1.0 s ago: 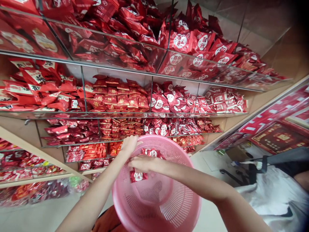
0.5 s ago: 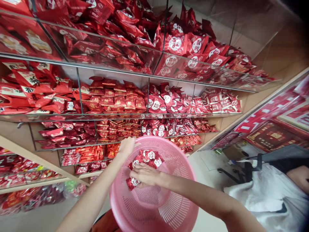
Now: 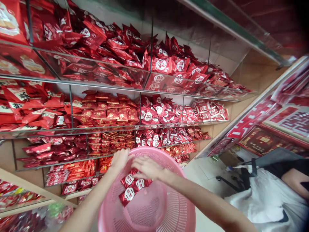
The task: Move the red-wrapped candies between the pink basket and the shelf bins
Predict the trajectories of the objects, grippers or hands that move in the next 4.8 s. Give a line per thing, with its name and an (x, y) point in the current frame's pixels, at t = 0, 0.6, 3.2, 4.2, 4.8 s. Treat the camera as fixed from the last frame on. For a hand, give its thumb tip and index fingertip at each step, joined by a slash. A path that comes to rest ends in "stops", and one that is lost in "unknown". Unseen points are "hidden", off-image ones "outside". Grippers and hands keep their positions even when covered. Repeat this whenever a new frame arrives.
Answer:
pink plastic basket: (147, 197) (148, 193) (149, 200) (147, 190) (148, 192)
right hand: (135, 176)/(134, 167) (167, 136)/(164, 137) (144, 175)/(136, 167) (146, 136)/(149, 129) (157, 136)/(156, 137)

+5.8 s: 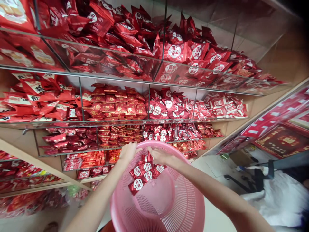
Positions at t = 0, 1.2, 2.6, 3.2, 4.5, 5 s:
red candy with white label: (149, 157) (142, 159) (146, 159) (146, 159) hidden hidden
red candy with white label: hidden hidden (163, 137) (160, 146) (143, 163) (136, 173)
right hand: (153, 161)/(147, 153) (145, 162)/(141, 152) (168, 136)/(168, 137) (162, 145)/(161, 146) (145, 170)/(143, 165) (139, 174)/(135, 171)

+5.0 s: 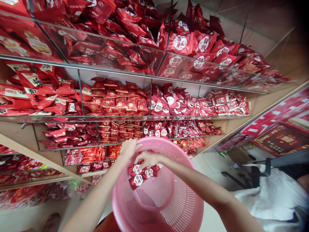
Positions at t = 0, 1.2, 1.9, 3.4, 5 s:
red candy with white label: hidden hidden hidden (159, 133) (161, 156)
right hand: (140, 169)/(135, 166) (162, 132)/(167, 137) (166, 133)/(164, 129) (160, 129)/(159, 132) (166, 156)/(168, 156)

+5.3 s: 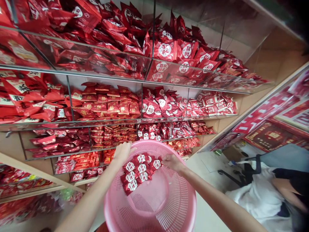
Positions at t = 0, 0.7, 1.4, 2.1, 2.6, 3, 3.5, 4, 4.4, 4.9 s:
pink plastic basket: (150, 190) (149, 186) (148, 180) (148, 184) (148, 186) (148, 188) (149, 188) (148, 186) (148, 185) (148, 181)
red candy with white label: hidden hidden hidden (172, 143) (158, 145) (153, 150) (151, 154) stops
right hand: (161, 162)/(163, 162) (162, 152)/(163, 155) (164, 123)/(166, 125) (175, 135)/(170, 136) (166, 150)/(164, 143) (159, 149)/(158, 147) (156, 152)/(157, 151) (159, 152)/(159, 156) (156, 132)/(156, 130) (147, 130)/(151, 124)

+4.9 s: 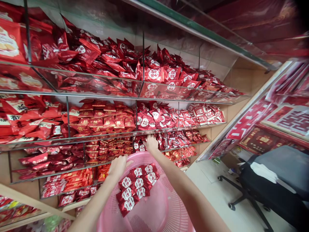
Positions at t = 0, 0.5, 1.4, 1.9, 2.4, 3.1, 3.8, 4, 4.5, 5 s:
pink plastic basket: (146, 198) (146, 198) (147, 205) (146, 206) (146, 204) (146, 196) (147, 203) (148, 205) stops
red candy with white label: hidden (147, 141) (146, 158) (139, 172) stops
red candy with white label: hidden hidden hidden hidden hidden hidden (154, 152) (149, 161) (149, 169) (152, 176)
right hand: (144, 142)/(148, 135) (146, 141)/(149, 136) (147, 154)/(144, 156) (140, 170)/(142, 167) (143, 165)/(143, 164) (162, 137)/(166, 137) (162, 152)/(162, 157) (157, 158)/(158, 164) (154, 167)/(156, 172) (152, 166)/(150, 169)

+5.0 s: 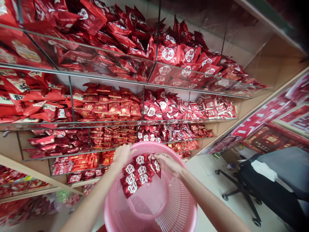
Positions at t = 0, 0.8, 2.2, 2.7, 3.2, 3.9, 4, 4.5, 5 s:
pink plastic basket: (150, 192) (150, 191) (150, 194) (150, 193) (147, 187) (148, 184) (148, 184) (148, 188) (148, 190)
red candy with white label: (140, 160) (140, 160) (135, 165) (130, 165) stops
red candy with white label: (155, 165) (154, 155) (156, 157) (154, 158) (153, 158) stops
red candy with white label: hidden hidden hidden hidden hidden (165, 132) (165, 132) (165, 140) (160, 151)
right hand: (155, 156)/(153, 158) (153, 151)/(149, 151) (140, 163)/(142, 158) (133, 162)/(137, 158) (145, 146)/(145, 149) (165, 131)/(164, 127) (164, 131)/(165, 124) (162, 143)/(165, 129) (157, 149)/(159, 150)

